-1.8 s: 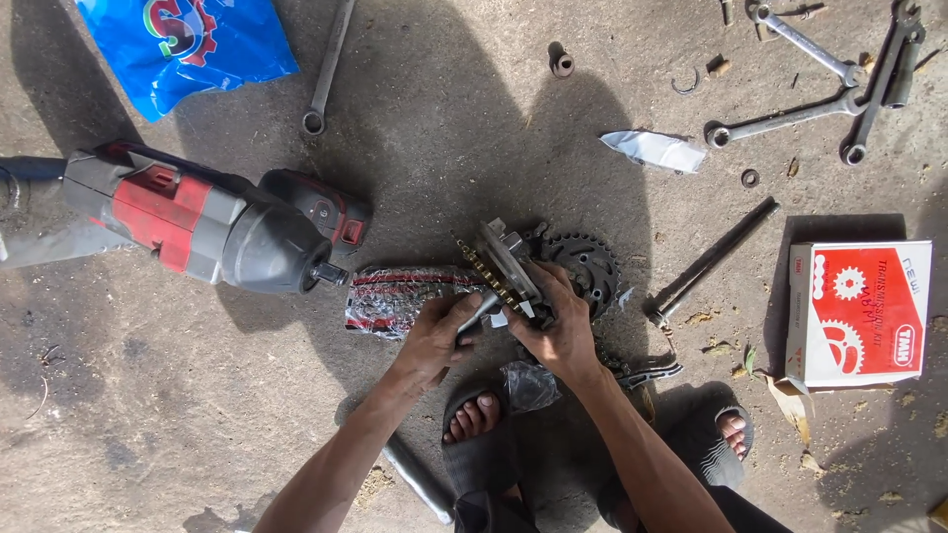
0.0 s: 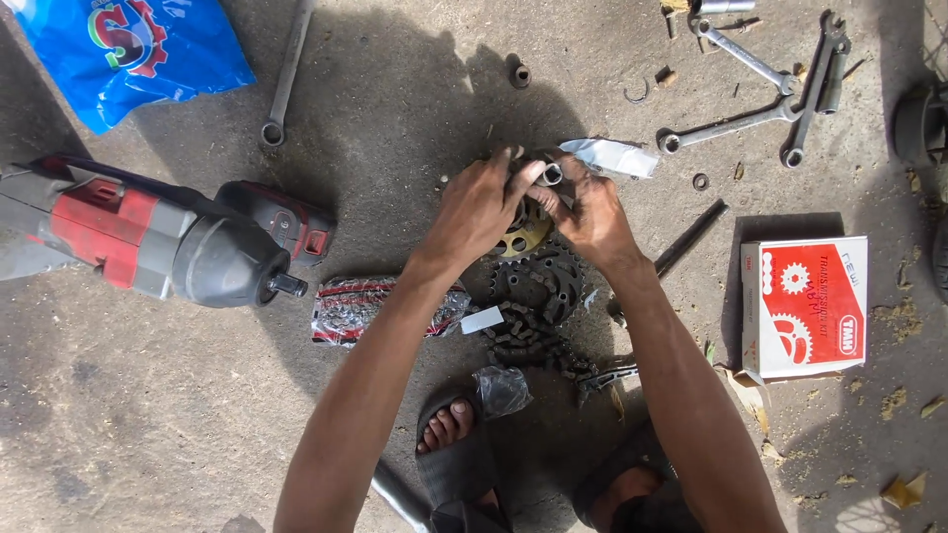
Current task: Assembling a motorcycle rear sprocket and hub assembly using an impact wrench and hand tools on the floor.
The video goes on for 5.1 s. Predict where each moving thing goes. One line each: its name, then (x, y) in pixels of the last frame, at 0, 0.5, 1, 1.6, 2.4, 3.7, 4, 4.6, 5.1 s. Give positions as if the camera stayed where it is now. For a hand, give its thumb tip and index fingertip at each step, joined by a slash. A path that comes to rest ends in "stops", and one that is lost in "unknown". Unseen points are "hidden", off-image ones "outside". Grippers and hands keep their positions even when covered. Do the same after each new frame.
gold sprocket and hub assembly: (521, 222) (521, 222) (521, 222) (521, 222) (521, 222) (538, 173) (548, 179) stops
long silver socket: (547, 175) (545, 170) (547, 166) hidden hidden (510, 186) (524, 183) (509, 195) (512, 195)
metal claw hammer: (394, 496) (366, 470) (349, 465) (518, 218) (522, 212) (365, 460) stops
red and gray cordless impact wrench: (141, 240) (141, 240) (141, 240) (141, 240) (141, 240) (259, 262) (324, 290) (392, 265) (403, 264)
left hand: (530, 176)/(516, 166) (356, 444)/(322, 449) (371, 452)/(349, 451) (502, 252)/(502, 198) (512, 246)/(515, 193) (310, 297)/(300, 255) (388, 323)/(355, 276) (421, 290)/(416, 286) (433, 297)/(438, 303)
right hand: (558, 187)/(576, 169) (575, 172)/(527, 181) (612, 153)/(569, 156) (539, 194)/(541, 190) (539, 201)/(550, 199) (600, 189)/(575, 158) (539, 195)/(564, 175) (547, 213)/(571, 173) (545, 218)/(570, 179)

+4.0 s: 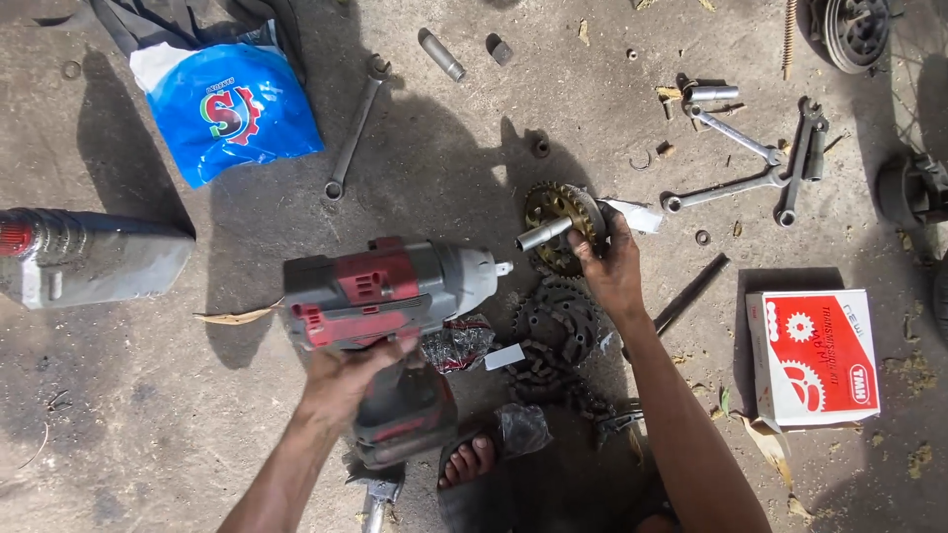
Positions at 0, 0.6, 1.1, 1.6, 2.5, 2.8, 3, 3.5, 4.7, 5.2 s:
gold sprocket and hub assembly: (564, 228) (561, 230) (562, 226) (564, 227) (557, 229) (552, 229) (549, 236) (532, 276) (530, 288) (580, 263)
long silver socket: (544, 232) (531, 241) (533, 241) (536, 247) (527, 249) (522, 255) (512, 256) (457, 311) (442, 336) (547, 318)
red and gray cordless impact wrench: (385, 303) (436, 289) (445, 286) (454, 289) (453, 293) (445, 299) (439, 300) (412, 342) (401, 350) (433, 378)
left hand: (424, 349)/(396, 308) (453, 321)/(448, 319) (463, 327)/(467, 334) (456, 328)/(471, 322) (459, 332)/(470, 326) (453, 338)/(466, 331) (444, 335)/(462, 328) (401, 372)/(434, 378) (396, 393)/(434, 384) (463, 414)/(466, 399)
right hand: (557, 242)/(578, 226) (563, 259)/(584, 225) (562, 263)/(584, 230) (559, 258)/(603, 216) (551, 258)/(584, 222) (552, 265)/(580, 230) (542, 276)/(568, 247) (502, 337)/(565, 285) (544, 417)/(598, 282) (638, 267)/(650, 259)

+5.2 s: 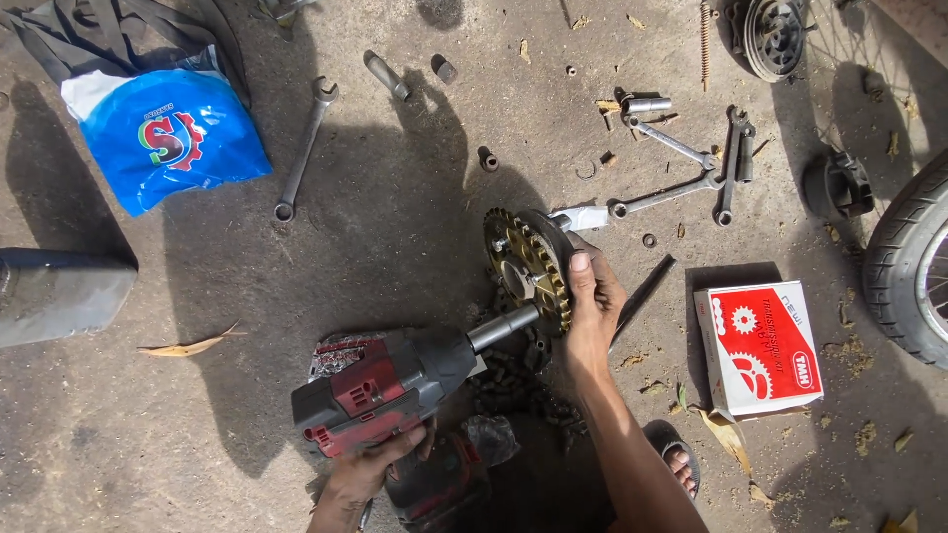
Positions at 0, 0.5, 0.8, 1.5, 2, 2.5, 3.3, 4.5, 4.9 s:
gold sprocket and hub assembly: (530, 269) (544, 277) (546, 275) (554, 279) (563, 276) (560, 279) (560, 284) (482, 322) (482, 455)
red and gray cordless impact wrench: (382, 392) (387, 386) (390, 383) (396, 383) (394, 377) (390, 378) (393, 384) (368, 375) (392, 437)
left hand: (423, 428)/(426, 412) (422, 425)/(433, 403) (427, 427)/(436, 406) (430, 432)/(429, 425) (431, 426)/(440, 396) (426, 422)/(433, 390) (428, 426)/(440, 404) (377, 409)/(406, 420) (364, 438)/(398, 432)
right hand: (584, 271)/(599, 262) (600, 291)/(581, 259) (602, 286)/(589, 263) (608, 295)/(622, 276) (621, 299)/(606, 265) (618, 314)/(603, 277) (619, 301)/(601, 268) (567, 362)/(527, 273) (551, 416)/(503, 331)

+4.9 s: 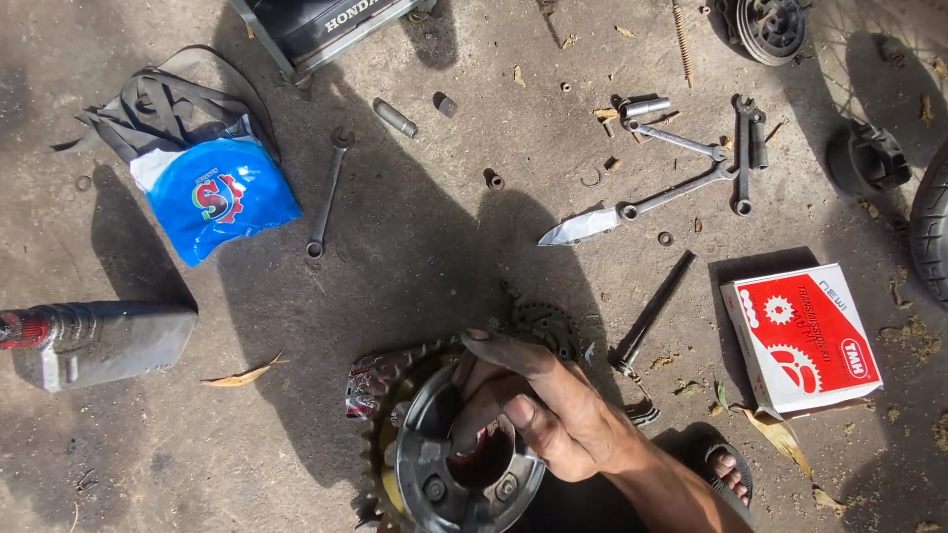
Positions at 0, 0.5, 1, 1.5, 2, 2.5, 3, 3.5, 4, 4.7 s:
gold sprocket and hub assembly: (456, 440) (446, 418) (481, 373) (557, 318) (567, 316) (575, 317) (584, 317) (626, 311) (515, 366) (499, 398)
long silver socket: hidden hidden hidden (497, 338) (505, 338) (515, 338) (521, 335) (480, 329) (284, 205) (272, 191)
red and gray cordless impact wrench: (426, 457) (457, 520) (383, 395) (410, 410) (417, 419) (422, 420) (425, 424) (384, 424) (312, 343) (295, 312)
left hand: (400, 459)/(432, 453) (405, 469)/(436, 463) (406, 438)/(443, 429) (442, 457)/(432, 431) (456, 453)/(453, 459) (465, 454)/(459, 469) (468, 455)/(468, 460) (429, 452)/(422, 436) (301, 450)/(315, 427) (355, 338)/(312, 327)
right hand: (517, 403)/(471, 332) (574, 376)/(520, 283) (573, 331)/(512, 281) (605, 327)/(614, 314) (610, 307)/(625, 315) (634, 308)/(612, 300) (647, 318)/(612, 299) (669, 343)/(639, 278) (507, 432)/(581, 350) (495, 458)/(542, 410)

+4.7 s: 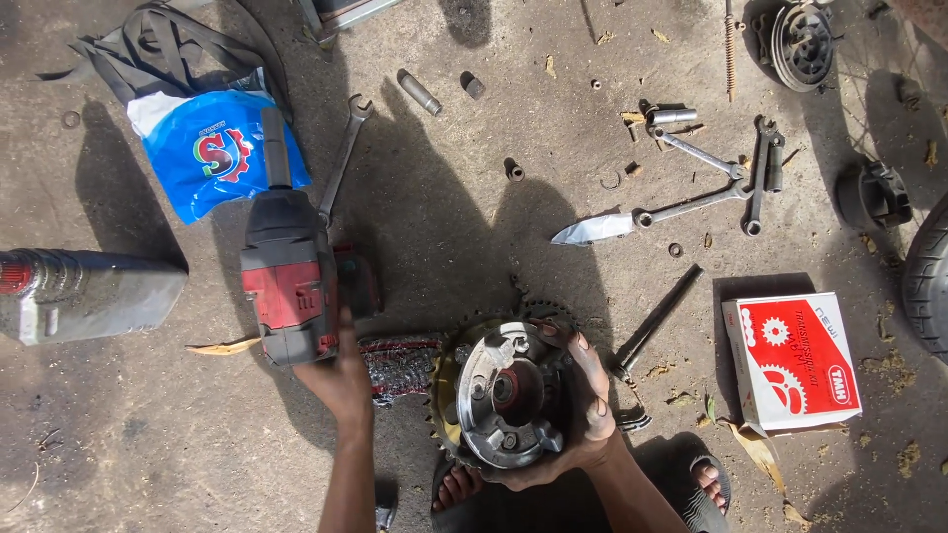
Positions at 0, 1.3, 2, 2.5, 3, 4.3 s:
gold sprocket and hub assembly: (501, 392) (468, 385) (464, 260) (467, 278) (457, 281) (454, 291)
long silver socket: (275, 148) (285, 146) (285, 146) (362, 175) (430, 267) hidden
red and gray cordless impact wrench: (290, 281) (301, 278) (301, 278) (295, 278) (363, 307) (410, 263)
left hand: (353, 315)/(307, 299) (462, 449)/(405, 379) (385, 343)/(303, 346) (352, 319)/(292, 300) (387, 347)/(360, 345) (397, 328)/(405, 265)
right hand: (487, 452)/(550, 410) (501, 370)/(501, 312) (468, 253)/(507, 241) (484, 275)/(494, 280) (478, 256)/(492, 243) (446, 275)/(441, 238)

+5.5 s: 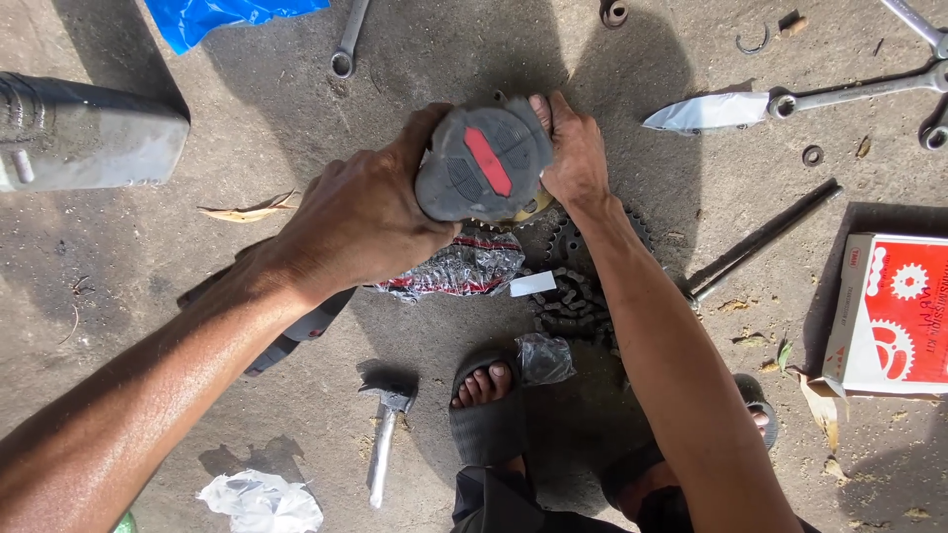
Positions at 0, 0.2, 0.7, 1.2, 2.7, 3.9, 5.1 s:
gold sprocket and hub assembly: (530, 204) (506, 183) (510, 193) (504, 196) (502, 136) (509, 144) (483, 161)
red and gray cordless impact wrench: (481, 163) (464, 124) (485, 144) (485, 151) (492, 217) (493, 244) (177, 321)
left hand: (457, 222)/(453, 114) (455, 223)/(444, 112) (444, 232)/(449, 124) (445, 235)/(442, 127) (453, 286)/(453, 190) (436, 316)/(437, 208) (297, 325)/(256, 327)
right hand: (534, 103)/(538, 126) (535, 104)/(542, 126) (539, 124)/(542, 135) (529, 135)/(525, 113) (529, 103)/(539, 123) (514, 181)/(508, 162) (481, 203)/(491, 178)

